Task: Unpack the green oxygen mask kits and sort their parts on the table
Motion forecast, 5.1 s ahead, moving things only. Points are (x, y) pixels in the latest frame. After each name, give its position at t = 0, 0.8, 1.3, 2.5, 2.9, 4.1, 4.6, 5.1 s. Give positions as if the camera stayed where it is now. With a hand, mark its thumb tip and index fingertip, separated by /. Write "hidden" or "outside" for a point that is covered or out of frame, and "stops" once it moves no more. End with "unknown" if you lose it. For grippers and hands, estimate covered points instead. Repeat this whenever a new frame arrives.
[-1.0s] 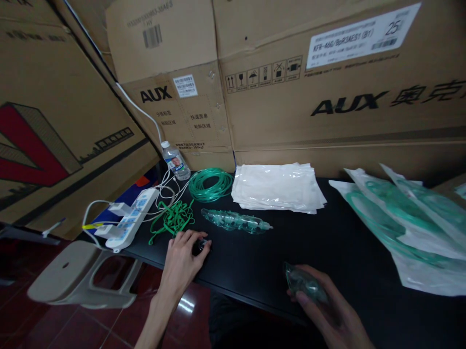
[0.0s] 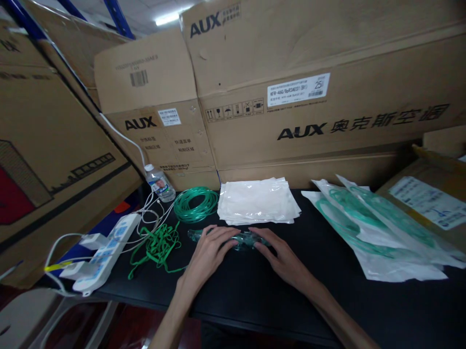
white and clear plastic pouch: (382, 214) (382, 214) (382, 214) (382, 214) (382, 214) (346, 253) (324, 270) (310, 260)
coiled green oxygen tubing: (384, 213) (384, 213) (384, 213) (384, 213) (384, 213) (336, 244) (324, 273) (309, 254)
clear green oxygen mask: hidden hidden hidden hidden hidden (364, 265) (347, 287) (329, 275)
green elastic strap: hidden hidden hidden hidden hidden (343, 223) (338, 259) (323, 248)
left hand: (236, 242)/(242, 234) (236, 241)/(242, 235) (236, 241)/(241, 236) (236, 240)/(240, 234) (235, 241)/(239, 229) (300, 218)/(315, 220) (305, 224)/(302, 224) (282, 310)/(291, 300)
right hand: (256, 244)/(248, 230) (253, 232)/(243, 231) (247, 234)/(247, 233) (247, 243)/(243, 232) (263, 248)/(260, 228) (330, 309)/(309, 289) (349, 246)/(335, 238) (344, 241)/(330, 233)

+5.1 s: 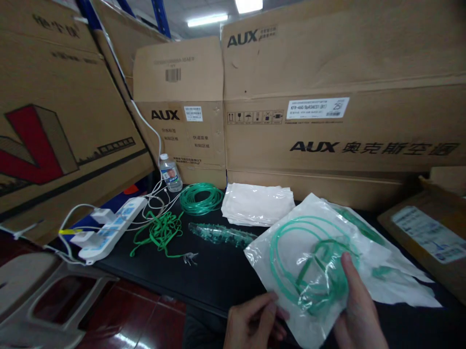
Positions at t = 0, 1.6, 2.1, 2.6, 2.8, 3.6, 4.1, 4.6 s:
white and clear plastic pouch: (306, 267) (310, 196) (259, 203) (261, 204) (264, 205) stops
coiled green oxygen tubing: (306, 262) hidden (269, 282) (283, 296) (283, 301) (279, 290) (289, 302) (281, 306)
clear green oxygen mask: (323, 283) hidden hidden (294, 310) (294, 310) (304, 312) (303, 312) (293, 305)
green elastic strap: (320, 257) hidden (267, 291) (274, 291) (274, 291) hidden hidden hidden
right hand: (341, 253)/(328, 246) (337, 200)/(325, 199) (285, 224)/(279, 225) (243, 205)/(243, 193) (252, 204)/(253, 192) (311, 329)/(283, 301) (294, 313)/(283, 300) (288, 306)/(271, 289)

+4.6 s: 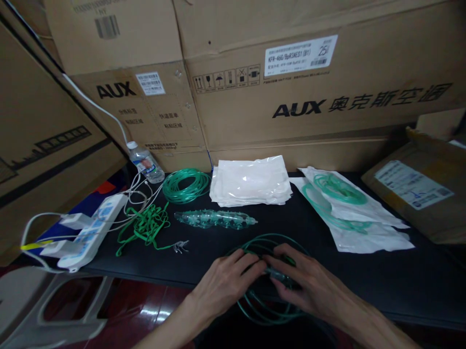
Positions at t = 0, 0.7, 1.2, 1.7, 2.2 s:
clear green oxygen mask: (282, 274) (282, 264) (306, 257) (317, 303) outside
green elastic strap: hidden hidden (279, 262) (300, 309) outside
left hand: (257, 273)/(265, 266) (258, 262)/(266, 255) (255, 250)/(260, 245) (279, 318)/(285, 273) (237, 301)/(248, 287)
right hand: (278, 275)/(261, 263) (277, 264)/(268, 263) (299, 257)/(285, 245) unknown

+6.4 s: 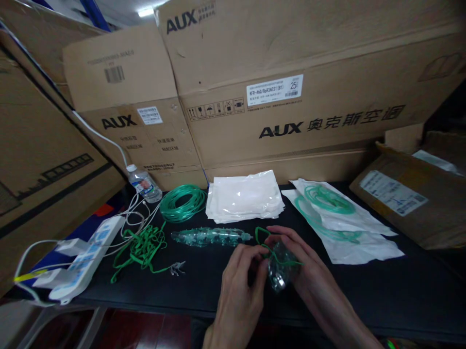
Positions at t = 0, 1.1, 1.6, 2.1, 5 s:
clear green oxygen mask: (281, 267) (292, 284) (287, 280) (284, 270) (297, 270)
green elastic strap: (271, 248) (258, 259) (253, 260) (251, 265) (145, 244)
left hand: (262, 262)/(269, 255) (290, 276)/(296, 279) (283, 270)/(287, 280) (286, 282)/(295, 293) (147, 246)/(142, 235)
right hand: (282, 234)/(271, 231) (303, 284)/(294, 273) (298, 286)/(283, 272) (300, 274)/(289, 275) (289, 277)/(294, 255)

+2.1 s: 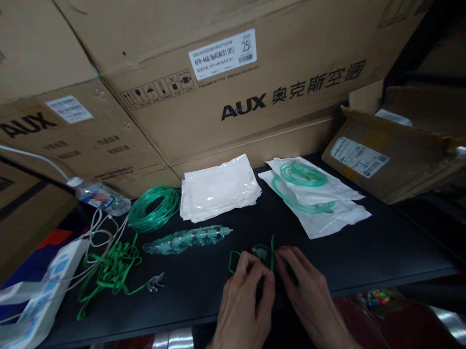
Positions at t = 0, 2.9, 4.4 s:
clear green oxygen mask: (264, 260) (278, 255) (259, 278)
green elastic strap: (234, 259) (117, 265) (112, 267)
left hand: (265, 274)/(275, 283) (110, 272)/(104, 259) (246, 274)/(256, 267)
right hand: (280, 260)/(269, 263) (269, 265)/(275, 239) unknown

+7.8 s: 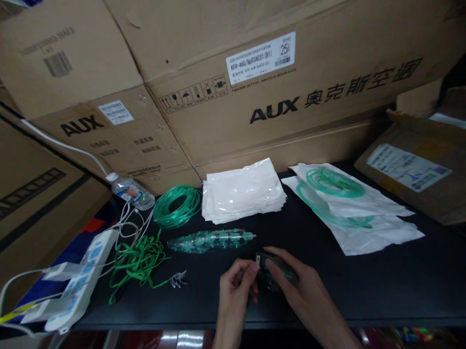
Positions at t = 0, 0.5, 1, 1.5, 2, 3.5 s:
clear green oxygen mask: (275, 270) (281, 287) (277, 290) (270, 316) (261, 322) hidden
small metal nose clip: (258, 260) (265, 281) (261, 285) (248, 280) (246, 280) (190, 279)
left hand: (257, 262)/(261, 273) (271, 295)/(272, 272) (267, 300)/(266, 277) (254, 289)/(250, 267) (254, 286)/(251, 270) (197, 285)/(198, 267)
right hand: (268, 260)/(260, 255) (270, 268)/(266, 281) (276, 272)/(275, 288) (272, 297)/(253, 287) (262, 310)/(253, 321) unknown

